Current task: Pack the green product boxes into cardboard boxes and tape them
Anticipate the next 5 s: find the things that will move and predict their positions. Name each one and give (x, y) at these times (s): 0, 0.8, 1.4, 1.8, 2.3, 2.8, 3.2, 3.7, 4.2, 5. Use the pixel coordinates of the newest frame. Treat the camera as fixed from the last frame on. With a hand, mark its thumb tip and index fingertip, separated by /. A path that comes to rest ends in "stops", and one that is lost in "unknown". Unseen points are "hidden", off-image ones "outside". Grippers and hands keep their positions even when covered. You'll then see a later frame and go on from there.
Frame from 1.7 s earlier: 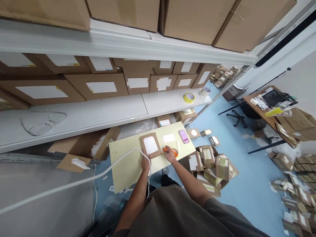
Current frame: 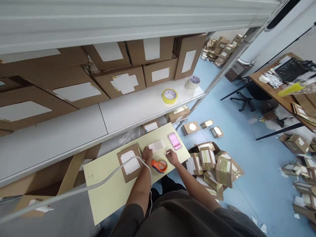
white adhesive label: (154, 146) (131, 167) (138, 167) (133, 172) (142, 176) (144, 181) (140, 182) (133, 182) (133, 175) (142, 176)
white label sheet: (159, 145) (147, 157) (152, 157) (150, 155) (154, 163) (157, 162) (156, 160) (156, 148) (156, 149) (159, 148)
left hand: (153, 149)/(151, 149) (126, 165)/(126, 166) (142, 161)/(141, 155) (132, 169)/(131, 159) (146, 171)/(143, 165) (149, 171)/(145, 174) (146, 172)/(144, 173) (133, 174)/(133, 174) (126, 170)/(127, 169) (145, 170)/(143, 166)
right hand: (167, 156)/(166, 153) (149, 157)/(151, 157) (152, 158)/(151, 158) (152, 157)/(146, 148) (144, 174)/(149, 170) (146, 174)/(151, 169) (147, 172)/(151, 167) (159, 157)/(156, 158) (153, 164)/(153, 162) (156, 178)/(156, 176)

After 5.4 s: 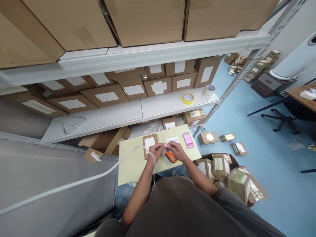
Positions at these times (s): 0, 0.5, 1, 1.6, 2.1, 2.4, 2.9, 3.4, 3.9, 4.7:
white adhesive label: (164, 149) (169, 143) (165, 139) (113, 150) (76, 177) (95, 164) (138, 151) (152, 149) stops
label backing paper: hidden hidden (170, 143) (131, 150) hidden hidden hidden hidden hidden hidden
left hand: (166, 145)/(166, 146) (169, 143)/(169, 143) (161, 137)/(161, 139) (106, 152)/(112, 152) (74, 179)/(81, 179) (96, 170)/(99, 169) (134, 154)/(136, 154) (150, 151)/(151, 154) (152, 149)/(153, 152) (154, 151)/(152, 146)
right hand: (167, 146)/(167, 148) (169, 144)/(170, 146) (172, 141)/(176, 144) (128, 147)/(133, 146) (97, 149)/(103, 150) (101, 161)/(107, 166) (137, 155)/(141, 156) (155, 153)/(159, 152) (158, 152)/(161, 151) (157, 152)/(157, 146)

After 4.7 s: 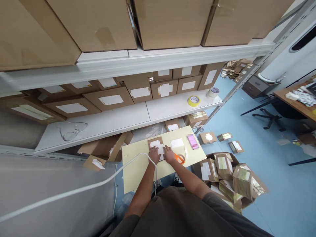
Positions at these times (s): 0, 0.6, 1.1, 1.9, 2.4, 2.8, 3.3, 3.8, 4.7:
small cardboard box with white labels: (157, 147) (154, 149) (143, 154) (181, 147) (266, 201) outside outside outside hidden
right hand: (164, 155)/(163, 148) (166, 165)/(164, 158) (148, 160)/(150, 156) (180, 160)/(184, 155) (255, 212)/(258, 206) outside outside (282, 223)/(280, 213) (185, 158)/(185, 150)

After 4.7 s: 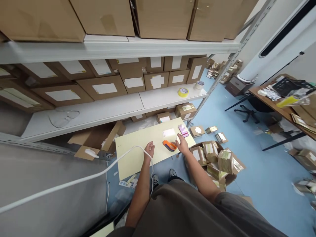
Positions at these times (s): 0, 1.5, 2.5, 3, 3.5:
orange and blue tape dispenser: (170, 145) (165, 133) (169, 119) (162, 101) (160, 100)
left hand: (155, 144)/(154, 142) (157, 130)/(157, 132) (151, 110)/(154, 111) (151, 109)/(136, 105) (153, 117)/(144, 112)
right hand: (176, 141)/(176, 135) (166, 139)/(168, 136) (169, 122)/(171, 121) (163, 106)/(163, 103) (162, 103)/(160, 98)

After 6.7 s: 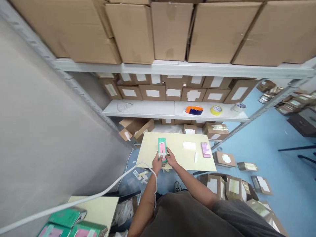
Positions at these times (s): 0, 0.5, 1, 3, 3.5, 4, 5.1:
green product box: (162, 148) (170, 149) (169, 151) (168, 149) (171, 146) stops
white bottle with pale blue lid: hidden hidden hidden (170, 143) (175, 134) (176, 132) (193, 126)
left hand: (162, 155)/(160, 150) (171, 153)/(169, 152) (170, 156)/(170, 150) (169, 153)/(170, 145) (172, 152)/(173, 141) (178, 136)/(177, 126) (194, 122)/(188, 113)
right hand: (164, 156)/(163, 147) (169, 154)/(170, 148) (169, 154)/(171, 152) (167, 147)/(173, 144) (178, 135)/(182, 130) (177, 131)/(180, 126) (186, 137)/(196, 126)

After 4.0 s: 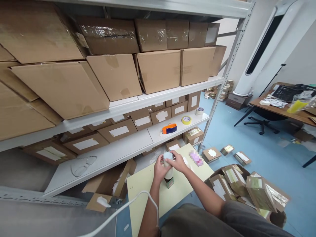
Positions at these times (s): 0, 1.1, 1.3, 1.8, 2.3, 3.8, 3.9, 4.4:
green product box: (169, 180) (169, 180) (169, 180) (169, 180) (169, 180) (133, 184) (128, 186) (125, 183)
white bottle with pale blue lid: (168, 163) (181, 148) (180, 150) (177, 152) (173, 160) (131, 183) (127, 184) (124, 184)
left hand: (171, 163)/(164, 154) (178, 142)/(168, 135) (180, 144)/(167, 136) (177, 147)/(165, 138) (172, 151)/(164, 142) (137, 185)/(133, 180) (133, 186)/(129, 181) (139, 174)/(135, 166)
right hand: (167, 160)/(168, 152) (179, 162)/(181, 144) (180, 163)/(181, 145) (176, 167)/(180, 147) (171, 172)/(175, 151) (135, 190)/(136, 177) (131, 191)/(132, 178) (155, 174)/(153, 166)

